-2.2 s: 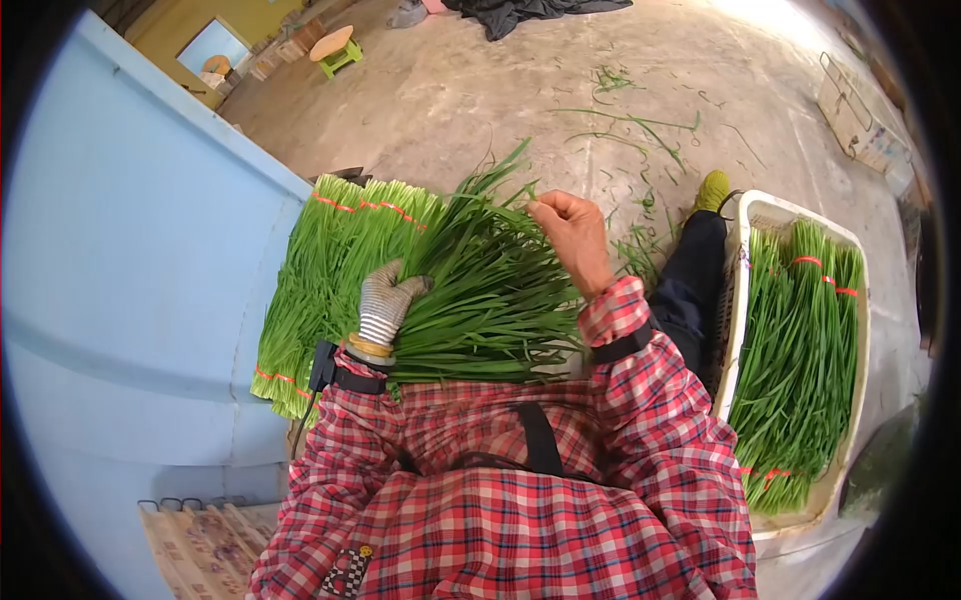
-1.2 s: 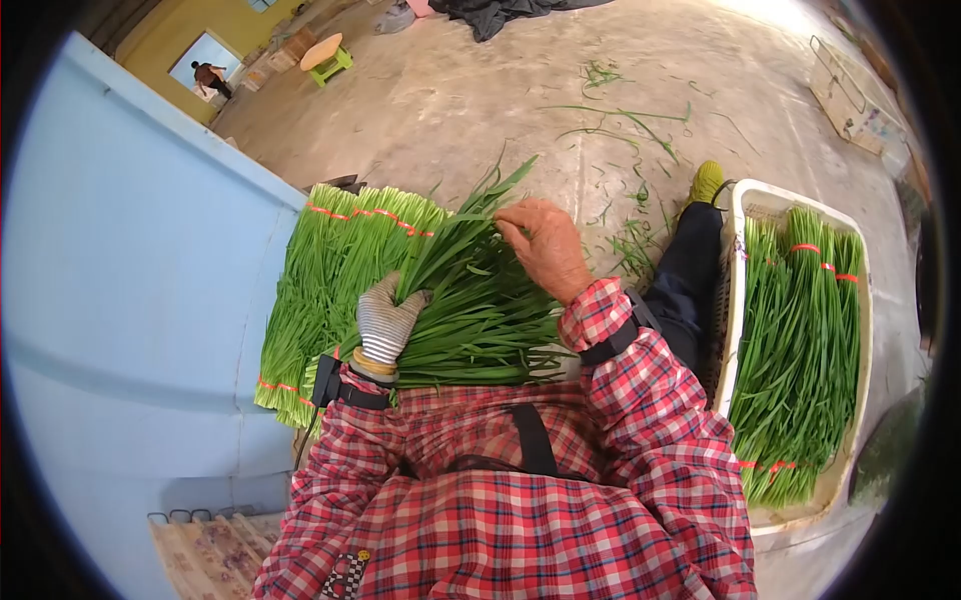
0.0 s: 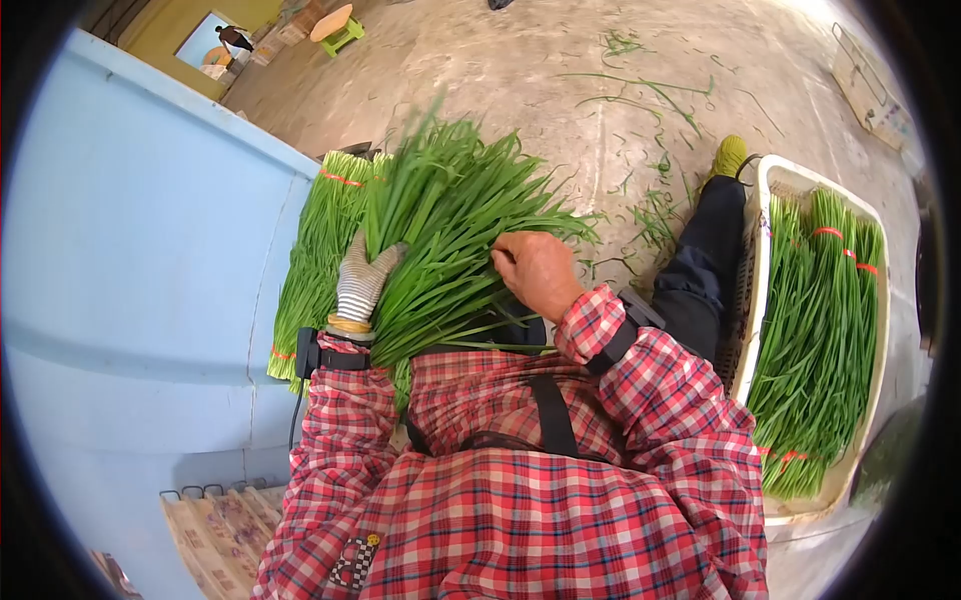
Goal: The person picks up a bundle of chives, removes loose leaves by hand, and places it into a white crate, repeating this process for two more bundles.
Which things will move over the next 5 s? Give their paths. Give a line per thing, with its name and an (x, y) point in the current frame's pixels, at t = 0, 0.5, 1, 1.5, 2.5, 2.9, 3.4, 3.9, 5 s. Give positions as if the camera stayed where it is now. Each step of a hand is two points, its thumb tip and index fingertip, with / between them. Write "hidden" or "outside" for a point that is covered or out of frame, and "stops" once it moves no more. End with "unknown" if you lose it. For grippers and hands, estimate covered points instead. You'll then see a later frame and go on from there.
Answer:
chive bundle with red band: (423, 270) (445, 279) (414, 267) (401, 264) (421, 263) (417, 271) (399, 267) (402, 269) (431, 253)
left hand: (401, 249)/(383, 231) (448, 253)/(411, 197) (371, 242)/(368, 222) (355, 249)/(342, 228) (380, 248)/(365, 230) (385, 241)/(368, 225) (350, 240)/(353, 230) (353, 236)/(357, 228) (412, 226)/(392, 212)
right hand: (491, 257)/(504, 252) (517, 244)/(517, 238) (467, 343)/(440, 312) (475, 343)/(446, 321) (519, 228)/(506, 221) (516, 242)/(514, 237) (663, 214)/(656, 214) (546, 233)/(540, 220) (450, 278)/(446, 270)

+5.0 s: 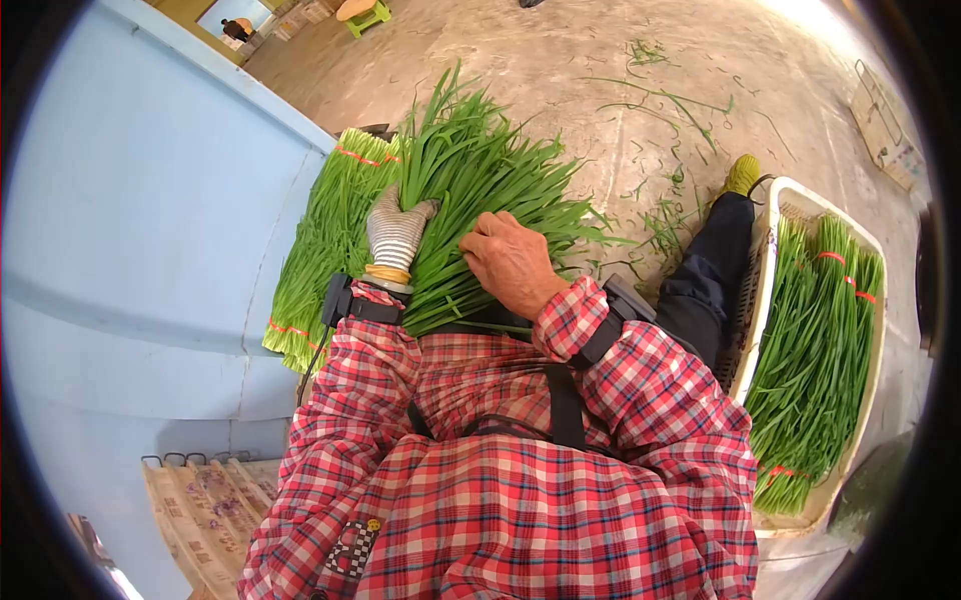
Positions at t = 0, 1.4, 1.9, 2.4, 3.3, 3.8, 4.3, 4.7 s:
chive bundle with red band: (451, 232) (361, 296) (351, 308) (409, 279) (362, 234) (281, 191) (262, 86) (303, 70)
left hand: (435, 203)/(415, 187) (458, 277)/(460, 271) (413, 364)/(423, 361) (413, 322)/(417, 309) (348, 250)/(333, 228) (256, 205)/(263, 193) (224, 92)/(233, 88) (266, 71)/(275, 63)
right hand: (471, 257)/(468, 248) (360, 268)/(333, 230) (395, 294)/(355, 248) (437, 285)/(406, 226) (401, 220)/(399, 168) (468, 206)/(472, 191) (483, 166)/(476, 172) (401, 61)/(398, 50)

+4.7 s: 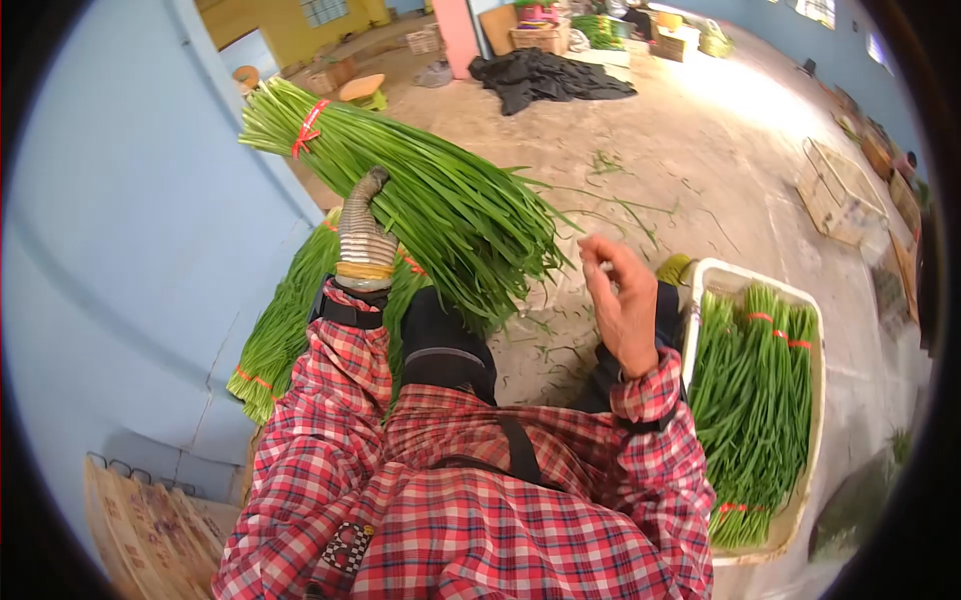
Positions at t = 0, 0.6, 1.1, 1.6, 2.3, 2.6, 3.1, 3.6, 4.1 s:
chive bundle with red band: (417, 192) (450, 169) (442, 183) (414, 194) (659, 276) (714, 333) (711, 346) (692, 344) (512, 268)
left hand: (375, 175)/(380, 166) (397, 151)/(409, 143) (376, 157)/(391, 151) (402, 190)/(402, 174) (615, 442)/(672, 399) (561, 493)/(603, 478) (564, 466)/(591, 462) (533, 218)/(549, 180) (431, 188)/(483, 189)
right hand: (590, 262)/(587, 247) (579, 276)/(589, 288) (572, 280)/(572, 277) (567, 294)/(598, 235) (747, 311)/(717, 261) (790, 379)/(784, 323) (786, 386)/(780, 333) (763, 362)/(751, 322) (551, 286)/(546, 269)

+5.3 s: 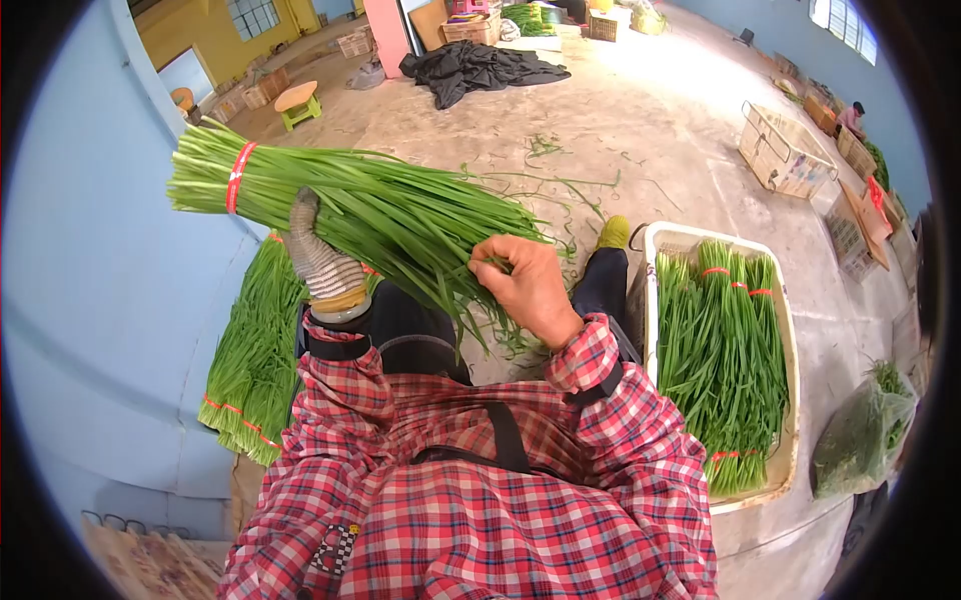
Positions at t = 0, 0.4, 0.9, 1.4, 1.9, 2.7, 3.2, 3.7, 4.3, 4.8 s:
chive bundle with red band: (360, 207) (373, 232) (369, 269) (380, 269) (380, 279) (379, 280) (376, 287) stops
left hand: (308, 192)/(308, 175) (262, 233)/(280, 198) (274, 248)/(290, 221) (289, 244)/(311, 215) (272, 263)/(290, 236) (273, 267)/(292, 233) (274, 270)/(291, 240) (278, 268)/(300, 236) stops
right hand: (477, 267)/(478, 257) (479, 310)/(478, 312) (554, 258)/(553, 230) (516, 271)/(514, 265) (588, 255)/(586, 246) (529, 320)/(530, 306) (568, 306)/(570, 298) (513, 316)/(517, 295) (548, 301)/(537, 292) (525, 308)/(527, 309)

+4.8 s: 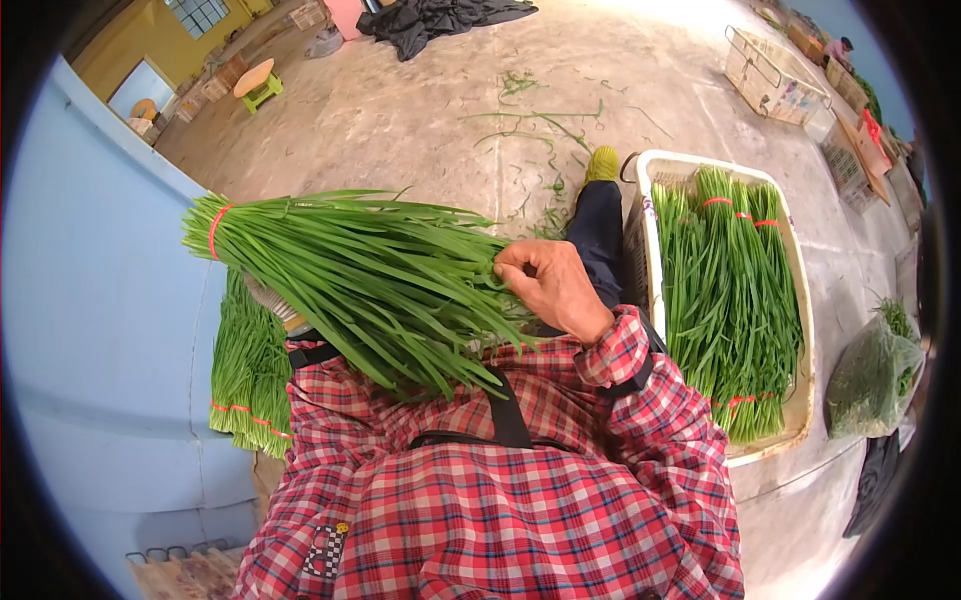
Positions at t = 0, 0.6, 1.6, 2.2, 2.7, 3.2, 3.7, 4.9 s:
chive bundle with red band: (353, 267) (353, 266) (347, 261) (344, 258) (347, 218) (333, 219) (341, 219) (754, 276)
left hand: (245, 269)/(259, 234) (246, 267)/(262, 231) (249, 260)/(260, 226) (246, 259)/(263, 220) (239, 219)/(255, 203) (244, 217)/(262, 194) (295, 232)/(301, 219) (561, 244)/(565, 202)
right hand: (502, 271)/(506, 271) (544, 271)/(534, 252) (549, 283)/(529, 252) (493, 261)/(484, 240) (517, 201)/(510, 199) (575, 173)/(556, 173) (614, 200)/(613, 190) (768, 241)/(767, 213)

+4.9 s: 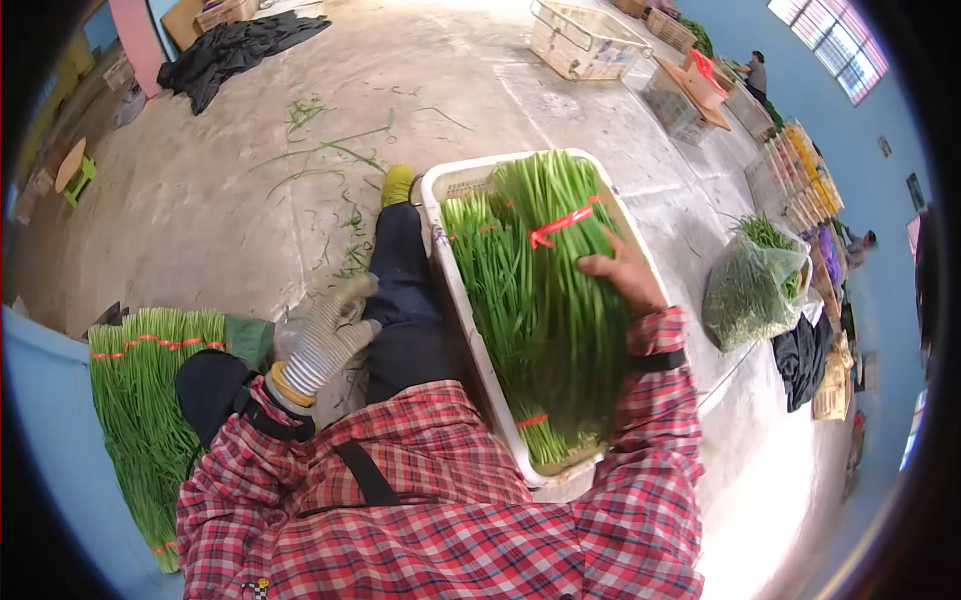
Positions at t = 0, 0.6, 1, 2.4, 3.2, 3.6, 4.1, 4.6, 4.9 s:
chive bundle with red band: (575, 292) (528, 259) (503, 264) (505, 284) stops
left hand: (369, 327)/(364, 280) (492, 316)/(470, 260) (497, 312)/(474, 266) (436, 359)/(454, 338) (542, 361)/(574, 345) (552, 378)/(576, 360) (545, 365)/(554, 354) (555, 360)/(555, 345) (551, 359)/(556, 343)
right hand: (583, 263)/(582, 226) (511, 227)/(547, 186) (478, 250)/(496, 208) (680, 369)/(678, 361) (584, 400)/(594, 384) (588, 393)/(593, 388) (594, 387)/(591, 388) (577, 399)/(575, 401) (548, 388)/(556, 391)

